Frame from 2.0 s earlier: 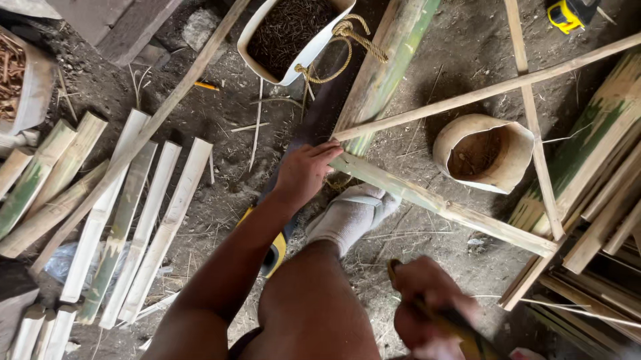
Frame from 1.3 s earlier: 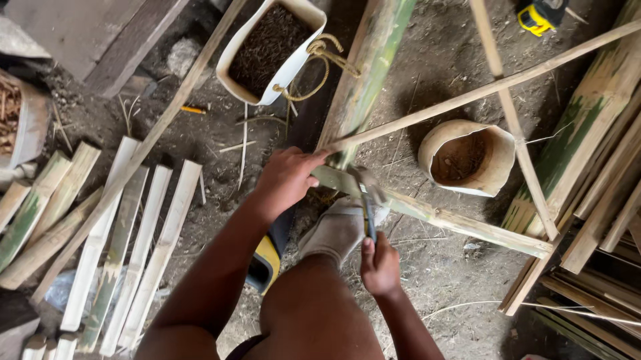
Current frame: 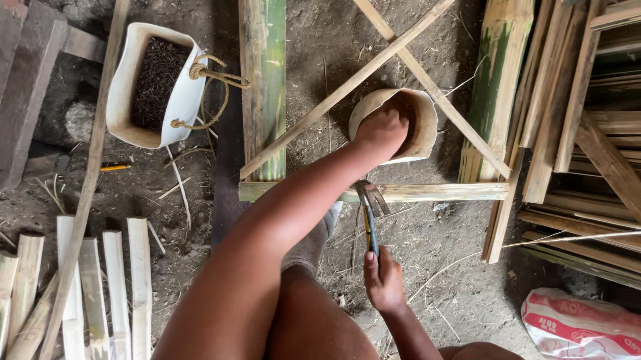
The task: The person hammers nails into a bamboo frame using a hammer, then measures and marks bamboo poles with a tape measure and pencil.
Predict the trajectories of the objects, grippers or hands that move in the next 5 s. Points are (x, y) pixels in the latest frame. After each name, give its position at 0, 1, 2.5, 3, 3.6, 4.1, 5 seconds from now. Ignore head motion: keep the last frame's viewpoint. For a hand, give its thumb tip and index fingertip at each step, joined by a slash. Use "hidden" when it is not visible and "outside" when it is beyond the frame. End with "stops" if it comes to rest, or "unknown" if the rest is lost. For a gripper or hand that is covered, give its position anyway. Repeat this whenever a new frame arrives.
claw hammer with yellow and black handle: (370, 220) (317, 212) (289, 201) (315, 212) (398, 330) (343, 249) (386, 205)
left hand: (393, 137)/(392, 125) (229, 175)/(230, 171) (252, 194)/(246, 184) (249, 202)/(236, 177) (250, 201)/(232, 175) (249, 203)/(234, 177) (338, 162)/(341, 150)
right hand: (370, 251)/(369, 258) (323, 253)/(326, 258) (304, 251)/(305, 265) (312, 264)/(305, 272) (320, 307)/(314, 290) (304, 270)/(305, 268) (380, 247)/(370, 257)

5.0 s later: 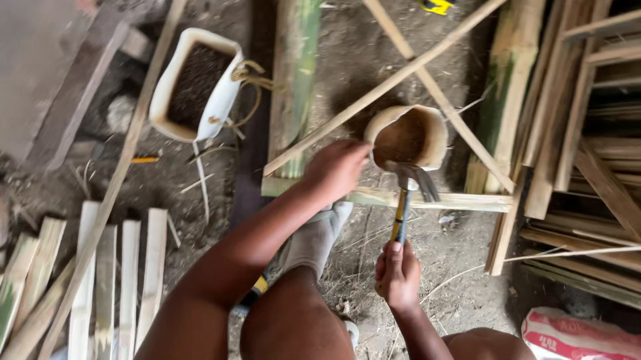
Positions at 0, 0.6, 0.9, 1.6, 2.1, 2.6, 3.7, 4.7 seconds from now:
claw hammer with yellow and black handle: (404, 205) (526, 146) (595, 29) outside outside outside outside outside
left hand: (362, 162)/(366, 152) (414, 148)/(421, 137) (436, 133)/(432, 127) outside outside outside (448, 143)/(448, 140) outside
right hand: (397, 242)/(385, 253) (518, 170)/(492, 181) (583, 66)/(553, 87) outside outside outside outside outside/(544, 8)

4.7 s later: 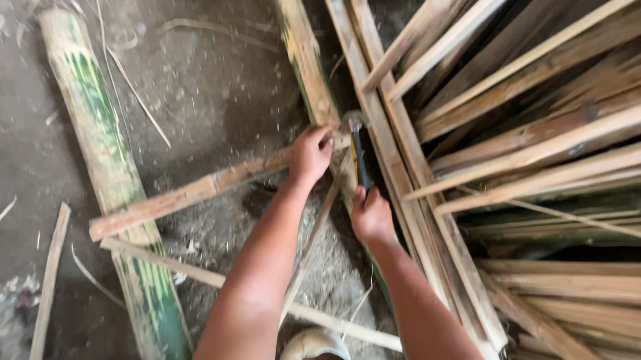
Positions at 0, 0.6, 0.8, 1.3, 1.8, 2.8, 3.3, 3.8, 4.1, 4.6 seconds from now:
claw hammer with yellow and black handle: (358, 155) (371, 154) (368, 158) (356, 164) (362, 153) (342, 148) (356, 154) (356, 145) (354, 122) (383, 153)
left hand: (331, 137)/(331, 127) (336, 136)/(337, 130) (336, 136)/(336, 131) (322, 138)/(321, 129) outside outside (316, 159)/(319, 152) (324, 130)/(325, 127) (324, 131)/(326, 129) (312, 132)/(314, 117)
right hand: (359, 187)/(366, 200) (370, 207)/(370, 216) (364, 207)/(366, 214) (361, 198)/(370, 208) (359, 194)/(358, 210) (347, 196)/(351, 206) (360, 188)/(360, 206) (364, 186)/(361, 196) (354, 183)/(361, 187) (354, 200)/(359, 200)

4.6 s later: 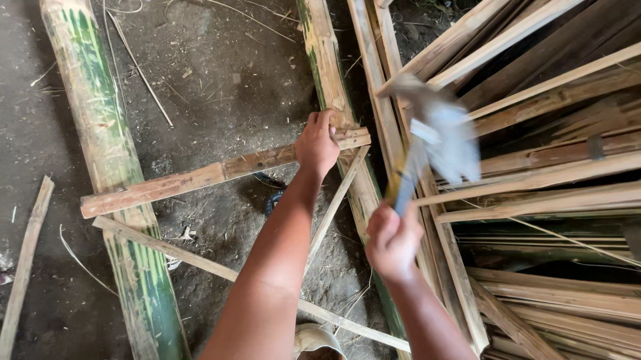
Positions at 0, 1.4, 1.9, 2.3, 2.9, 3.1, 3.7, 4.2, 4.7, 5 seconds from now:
claw hammer with yellow and black handle: (413, 162) (363, 149) (362, 155) (298, 210) (140, 227) (130, 224) (91, 216) (93, 220) (78, 201) (100, 230)
left hand: (328, 130)/(332, 115) (332, 178)/(330, 161) outside outside (70, 208)/(63, 200) (85, 204)/(83, 199) (87, 201)/(89, 197) (124, 241)/(70, 232) stops
right hand: (382, 206)/(381, 205) (375, 184)/(377, 194) (365, 186)/(367, 203) (305, 252)/(303, 267) (167, 262)/(184, 269) (153, 269)/(174, 261) (125, 265)/(148, 267) (120, 265)/(144, 273) (105, 266)/(128, 271) (131, 262)/(156, 259)

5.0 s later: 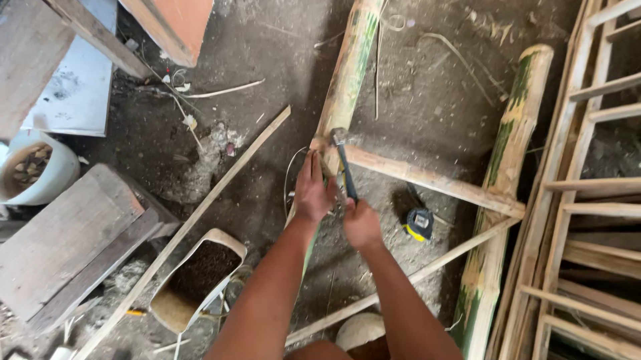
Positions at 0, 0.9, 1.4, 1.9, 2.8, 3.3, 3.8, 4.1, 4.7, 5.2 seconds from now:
claw hammer with yellow and black handle: (346, 167) (431, 241) (437, 287) (428, 264) (366, 186) (367, 183) (380, 175) (401, 183) (440, 223) (430, 206)
left hand: (335, 178)/(314, 153) outside outside outside (331, 150)/(332, 140) (334, 149)/(336, 145) (337, 150)/(339, 147) (329, 153)/(334, 140) (364, 356)/outside outside
right hand: (353, 198)/(358, 205) (428, 285)/(416, 300) (432, 335)/(414, 343) (424, 310)/(408, 318) (367, 230)/(363, 239) (366, 222)/(360, 233) (364, 219)/(360, 222) (374, 232)/(363, 231) (386, 235)/(379, 226) (390, 241)/(384, 231)

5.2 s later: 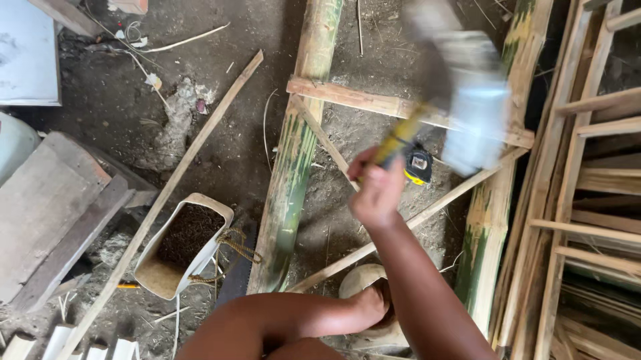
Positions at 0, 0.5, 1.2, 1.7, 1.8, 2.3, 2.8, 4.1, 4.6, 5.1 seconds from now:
claw hammer with yellow and black handle: (416, 120) (364, 109) (405, 174) (464, 229) (463, 230) (457, 238) (450, 222) (360, 112) (344, 83) (386, 86)
left hand: (384, 315)/(377, 315) (385, 318)/(373, 314) (376, 309)/(391, 293) (395, 306)/(387, 300) (395, 307)/(396, 295) (369, 321)/(375, 306) (380, 317)/(380, 311) (298, 77)/(299, 72) (302, 78)/(301, 74) (295, 81)/(294, 72)
right hand: (372, 166)/(365, 158) (352, 146)/(351, 147) (413, 224)/(400, 235) (460, 277)/(440, 281) (461, 276)/(441, 280) (455, 285)/(434, 289) (446, 269)/(426, 274) (365, 159)/(358, 163) (340, 139)/(337, 141) (345, 140)/(335, 143)

